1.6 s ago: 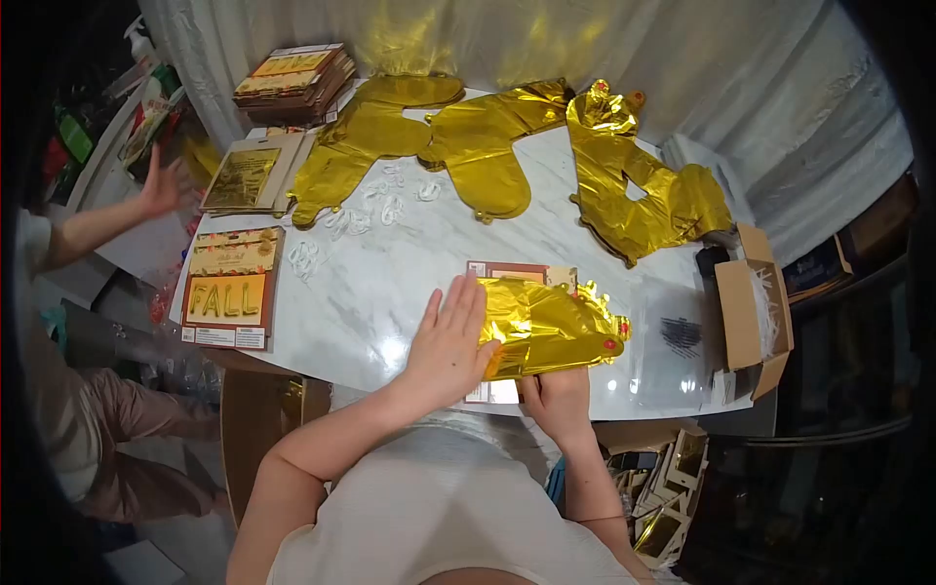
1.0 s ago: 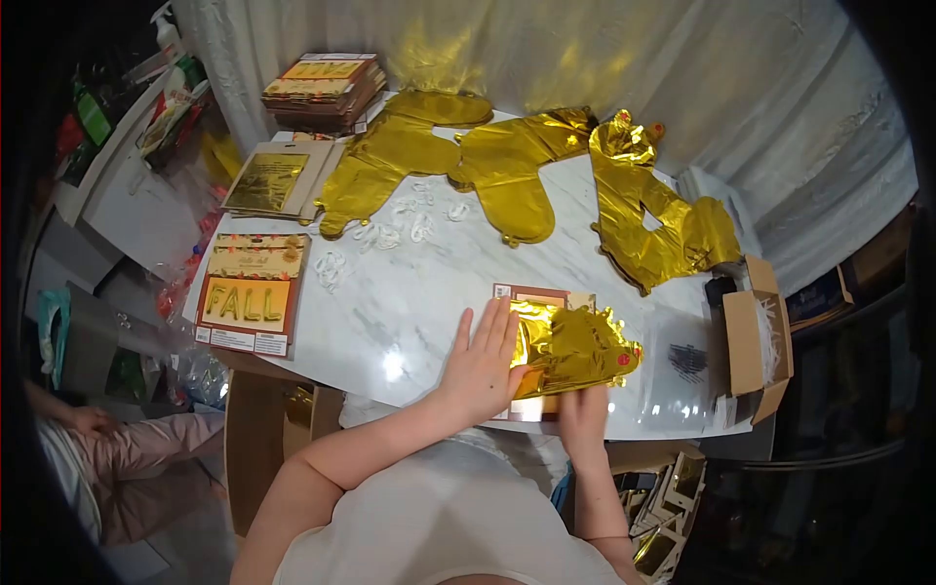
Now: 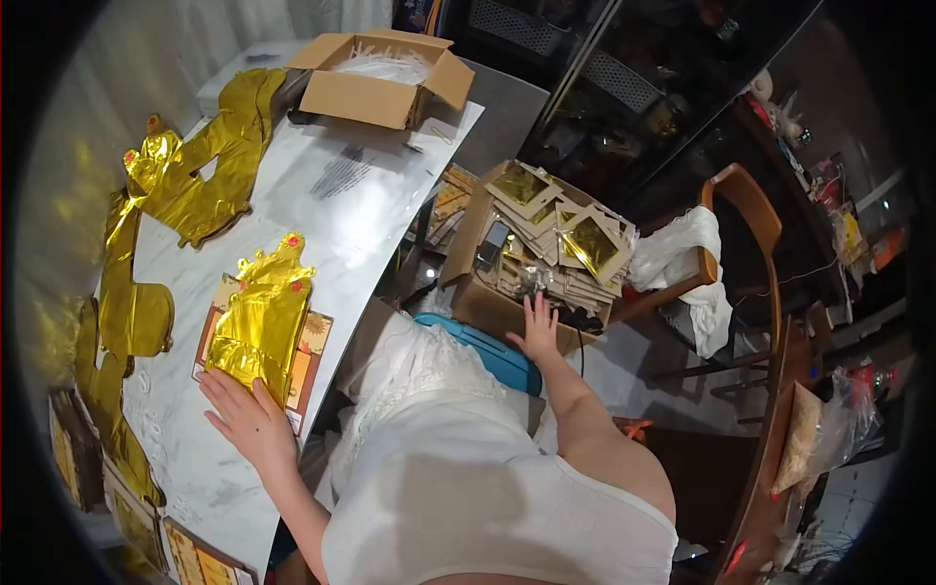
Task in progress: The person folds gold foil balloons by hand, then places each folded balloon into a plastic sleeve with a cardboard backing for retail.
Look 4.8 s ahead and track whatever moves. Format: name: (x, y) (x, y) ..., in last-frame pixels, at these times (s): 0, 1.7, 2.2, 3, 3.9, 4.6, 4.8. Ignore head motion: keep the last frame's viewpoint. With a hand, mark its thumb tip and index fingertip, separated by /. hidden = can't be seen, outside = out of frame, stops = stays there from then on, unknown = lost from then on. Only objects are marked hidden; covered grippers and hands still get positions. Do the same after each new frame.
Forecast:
folded gold foil balloon: hidden (266, 332) (252, 328) (262, 328) (264, 331) (254, 291) (261, 286)
FALL cardboard backing card: (300, 366) (300, 366) (300, 366) (309, 379) (354, 361) (253, 376) (260, 368)
right hand: (504, 330)/(531, 291) (781, 416)/(773, 456) (280, 409)/(233, 368) (347, 380)/(302, 362) (336, 376)/(307, 362) (317, 386)/(276, 351) (315, 374)/(278, 349)

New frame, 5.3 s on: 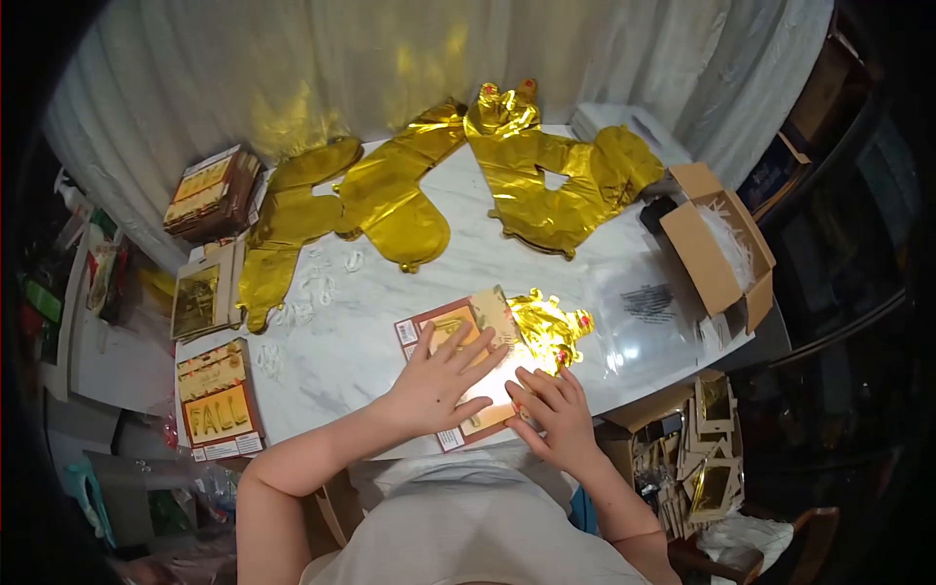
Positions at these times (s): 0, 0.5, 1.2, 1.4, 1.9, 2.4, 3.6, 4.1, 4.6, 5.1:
folded gold foil balloon: (543, 331) (542, 331) (548, 337) (547, 336) (522, 344) (489, 364) (461, 367) (460, 356) (461, 356) (476, 386)
FALL cardboard backing card: (465, 366) (458, 366) (462, 371) (460, 373) (461, 371) (460, 370) (363, 402) (352, 403) stops
left hand: (488, 400)/(504, 347) (476, 401)/(493, 353) (477, 401)/(491, 354) (474, 401)/(489, 354) (476, 400)/(487, 354) (471, 401)/(481, 355) (370, 474)/(369, 431) (484, 442)/(486, 401) (488, 429)/(475, 374) (470, 456)/(478, 405)
right hand: (511, 421)/(507, 384) (528, 407)/(528, 370) (521, 329)/(533, 304) (528, 329)/(534, 305) (489, 332)/(503, 331) (479, 299)/(478, 313) (488, 363)/(469, 323) (494, 361)/(482, 311) unknown

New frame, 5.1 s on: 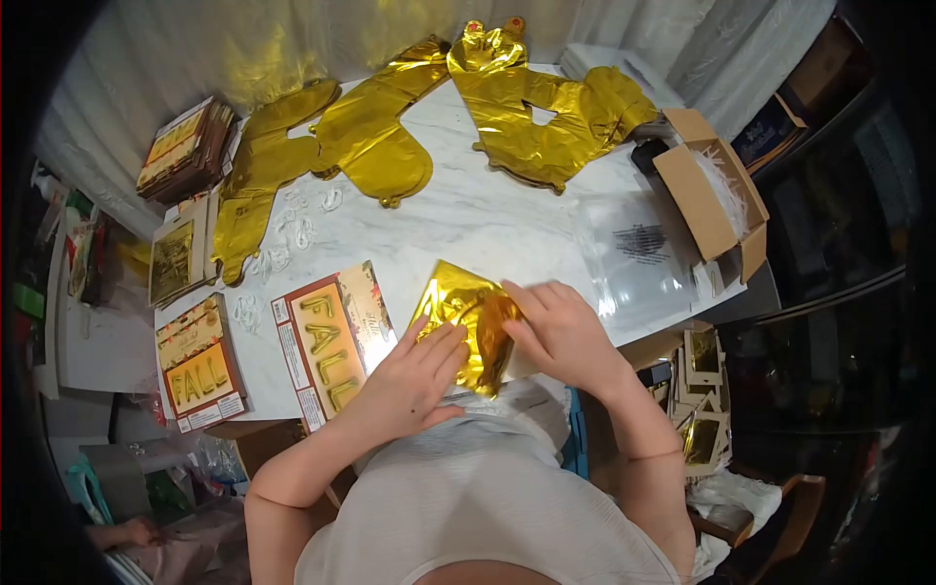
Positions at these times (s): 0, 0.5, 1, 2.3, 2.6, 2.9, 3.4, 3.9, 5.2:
folded gold foil balloon: (464, 325) (463, 339) (435, 332) (434, 313) (440, 327) (439, 328) (458, 332) (464, 328) (463, 310)
left hand: (460, 403)/(467, 345) (443, 392)/(477, 348) (393, 317)/(371, 268) (369, 366)/(399, 316) (371, 373)/(382, 310) (387, 399)/(420, 361) (426, 407)/(435, 387) (430, 398)/(441, 382) (465, 365)/(469, 306)
right hand: (511, 329)/(508, 284) (520, 384)/(526, 335) (489, 314)/(489, 304) (493, 359)/(489, 297) (505, 353)/(490, 300) (504, 356)/(485, 341) (535, 363)/(509, 349) (536, 362)/(518, 347) (507, 327)/(522, 311)

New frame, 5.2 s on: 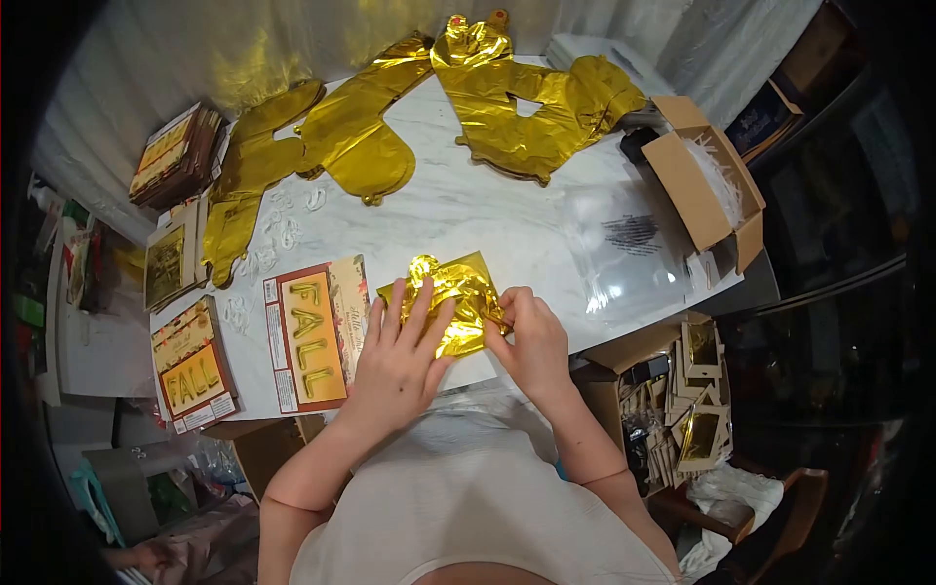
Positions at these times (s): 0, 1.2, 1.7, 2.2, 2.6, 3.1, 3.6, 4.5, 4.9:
folded gold foil balloon: (445, 306) (431, 306) (431, 313) stops
left hand: (448, 362)/(449, 301) (441, 353)/(435, 300) (329, 408)/(312, 353) (346, 410)/(340, 367) (363, 417)/(364, 381) (432, 384)/(421, 318) (396, 381)/(397, 347) (402, 379)/(411, 344) (435, 393)/(426, 322)
right hand: (491, 323)/(506, 306) (444, 326)/(435, 270) stops

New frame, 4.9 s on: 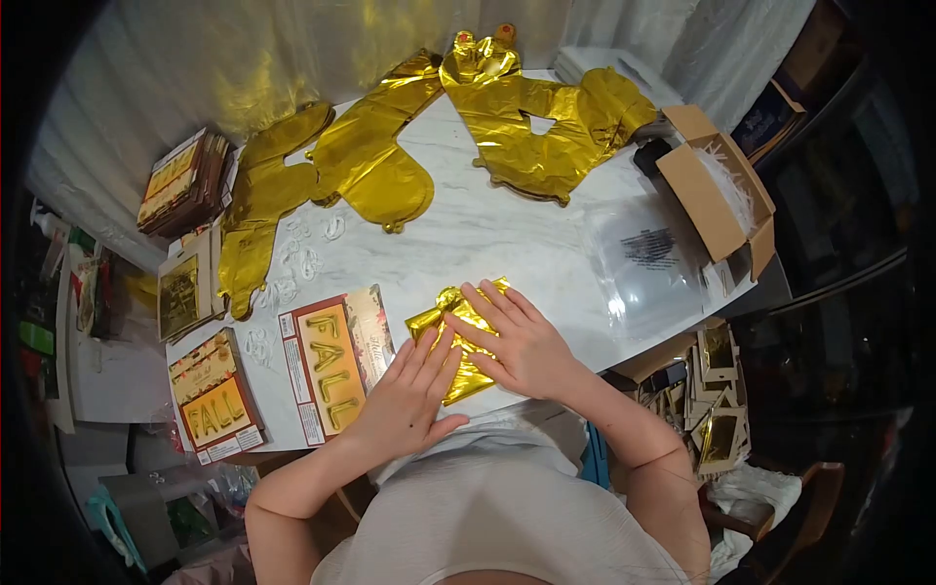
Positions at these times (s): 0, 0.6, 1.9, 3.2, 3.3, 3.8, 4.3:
folded gold foil balloon: (459, 342) (458, 340) (463, 343) (483, 364) (495, 376) (527, 394) (469, 377)
left hand: (468, 419)/(457, 350) (464, 385)/(446, 328) (426, 422)/(419, 351) (469, 428)/(473, 371) (470, 436)/(491, 386) (466, 410)/(510, 392) (418, 371)/(436, 361)
right hand: (473, 355)/(450, 314) (474, 356)/(463, 301) (493, 420)/(459, 334) (518, 408)/(486, 355) (535, 408)/(498, 369) (575, 404)/(548, 383) (530, 331)/(524, 325)

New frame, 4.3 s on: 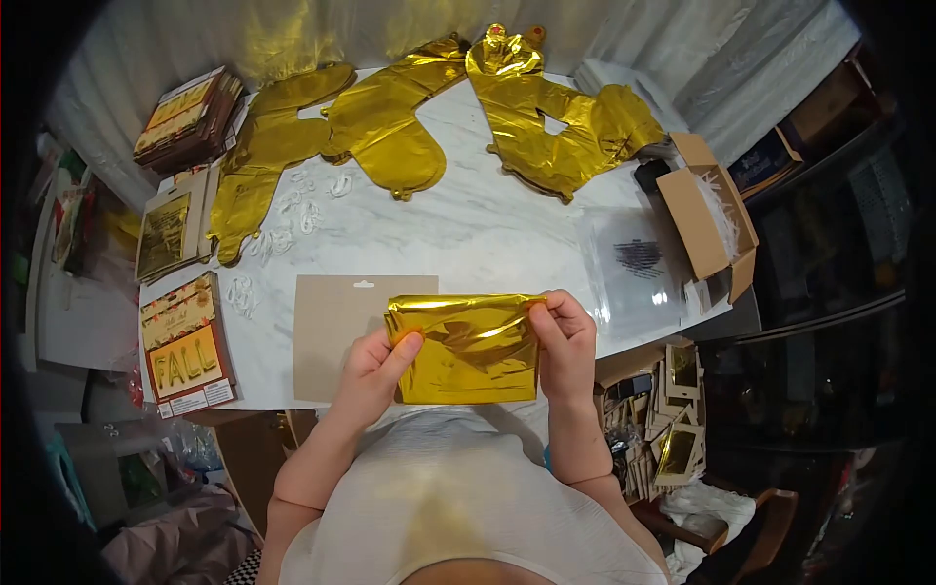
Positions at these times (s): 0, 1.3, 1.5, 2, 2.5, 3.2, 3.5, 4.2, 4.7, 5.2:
folded gold foil balloon: (467, 348) (451, 345) (452, 344) (467, 336) (489, 312) (531, 302) (513, 307) (440, 305) (435, 308) (443, 306)
FALL cardboard backing card: (360, 333) (360, 333) (360, 333) (366, 337) (429, 307) (429, 307) (429, 307) (434, 298) stops
small white ribbon coil: (243, 298) (243, 298) (243, 298) (243, 298) (243, 298) (324, 328) (429, 314) hidden hidden hidden
left hand: (416, 336)/(433, 330) (391, 320)/(402, 305) (394, 322)/(403, 306) (362, 341)/(364, 317) (373, 340)/(375, 308) (313, 321)/(306, 312) (407, 330)/(411, 320) (437, 335)/(410, 274) stops
right hand: (532, 310)/(526, 304) (511, 307)/(505, 308) (506, 311)/(499, 302) (499, 314)/(496, 308) (528, 299)/(520, 287) (562, 291)/(554, 280) (549, 289)/(540, 280) (482, 276)/(490, 250) (444, 311)/(451, 252) (492, 318)/(504, 264)

